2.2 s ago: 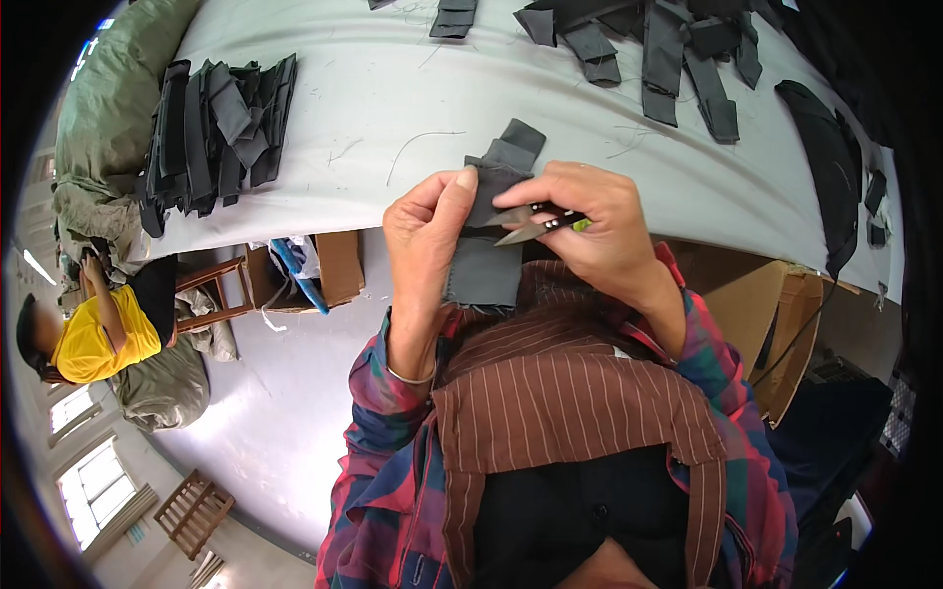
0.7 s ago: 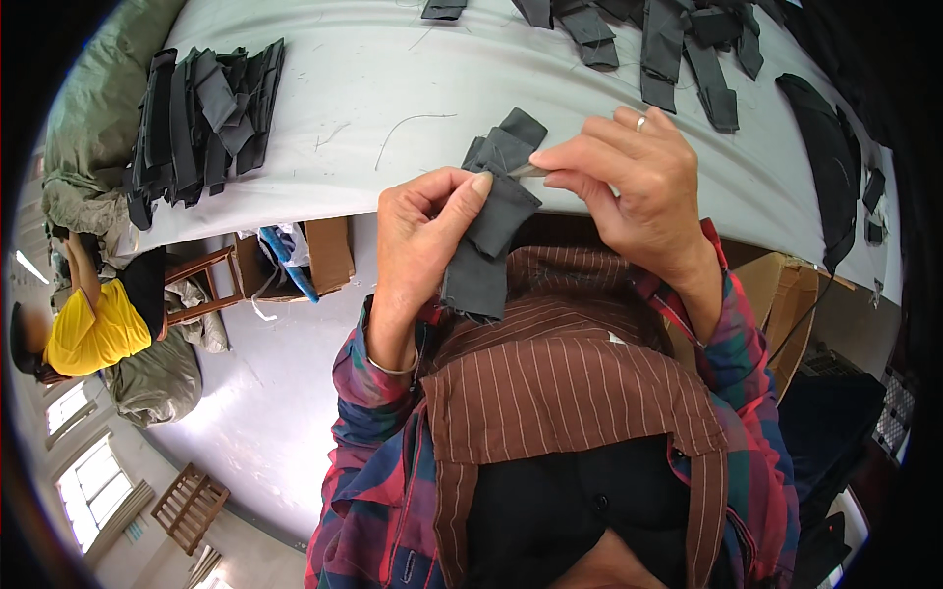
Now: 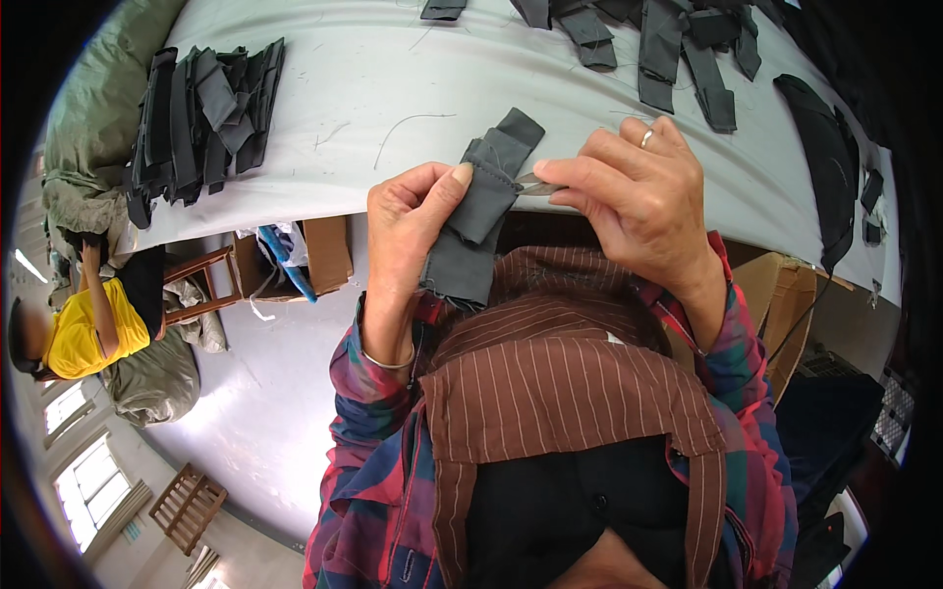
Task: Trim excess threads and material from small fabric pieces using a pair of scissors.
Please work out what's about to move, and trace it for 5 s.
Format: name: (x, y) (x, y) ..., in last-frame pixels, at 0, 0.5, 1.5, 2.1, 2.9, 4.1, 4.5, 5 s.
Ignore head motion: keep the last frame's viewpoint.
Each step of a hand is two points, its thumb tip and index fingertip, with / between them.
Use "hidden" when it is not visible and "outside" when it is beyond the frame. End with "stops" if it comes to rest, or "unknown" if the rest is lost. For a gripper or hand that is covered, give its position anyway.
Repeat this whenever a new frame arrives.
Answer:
dark gray fabric strip bundle: (480, 208) (489, 171) (467, 169) (471, 167) (465, 161) (466, 173) (473, 182) (483, 179)
black thread snips with green ribbon: (560, 186) (596, 174) (537, 217) (515, 217) (551, 246) (552, 176) (538, 185) (503, 194)
left hand: (466, 167)/(476, 191) (468, 223)/(453, 205) (481, 206)/(450, 199) (489, 209)/(448, 190) (487, 201)/(438, 163) (480, 200)/(425, 124) (488, 206)/(433, 129) (495, 212)/(441, 120)
right hand: (560, 197)/(558, 175) (571, 192)/(571, 158) (535, 220)/(535, 204) (508, 226)/(526, 212) (528, 241)/(524, 223) (537, 187)/(539, 168) (532, 191)/(539, 181) (498, 198)/(505, 184)

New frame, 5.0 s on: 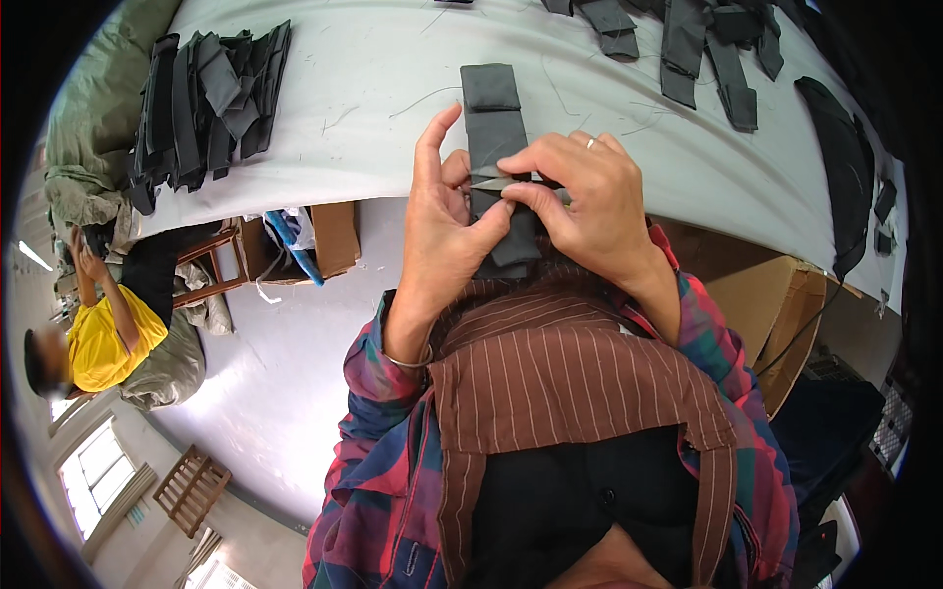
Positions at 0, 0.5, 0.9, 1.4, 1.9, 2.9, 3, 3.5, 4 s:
dark gray fabric strip bundle: (498, 168) (484, 152) (515, 166) (508, 135) (506, 129) stops
black thread snips with green ribbon: (519, 184) (566, 140) (542, 109) (550, 109) (579, 176) (565, 180) (562, 179) (558, 176) (553, 177)
left hand: (510, 202)/(455, 105) (505, 215)/(509, 190) (490, 167)/(475, 127) (524, 135)/(502, 118) (522, 140)/(515, 119) (520, 157)/(515, 126) stops
right hand: (514, 188)/(521, 174) (536, 153)/(544, 122) (519, 143)/(520, 80) (547, 125)/(543, 60) (571, 183)/(570, 164) (551, 183)/(556, 172) (547, 181)/(553, 172) (547, 176)/(549, 169) (540, 177)/(543, 172)

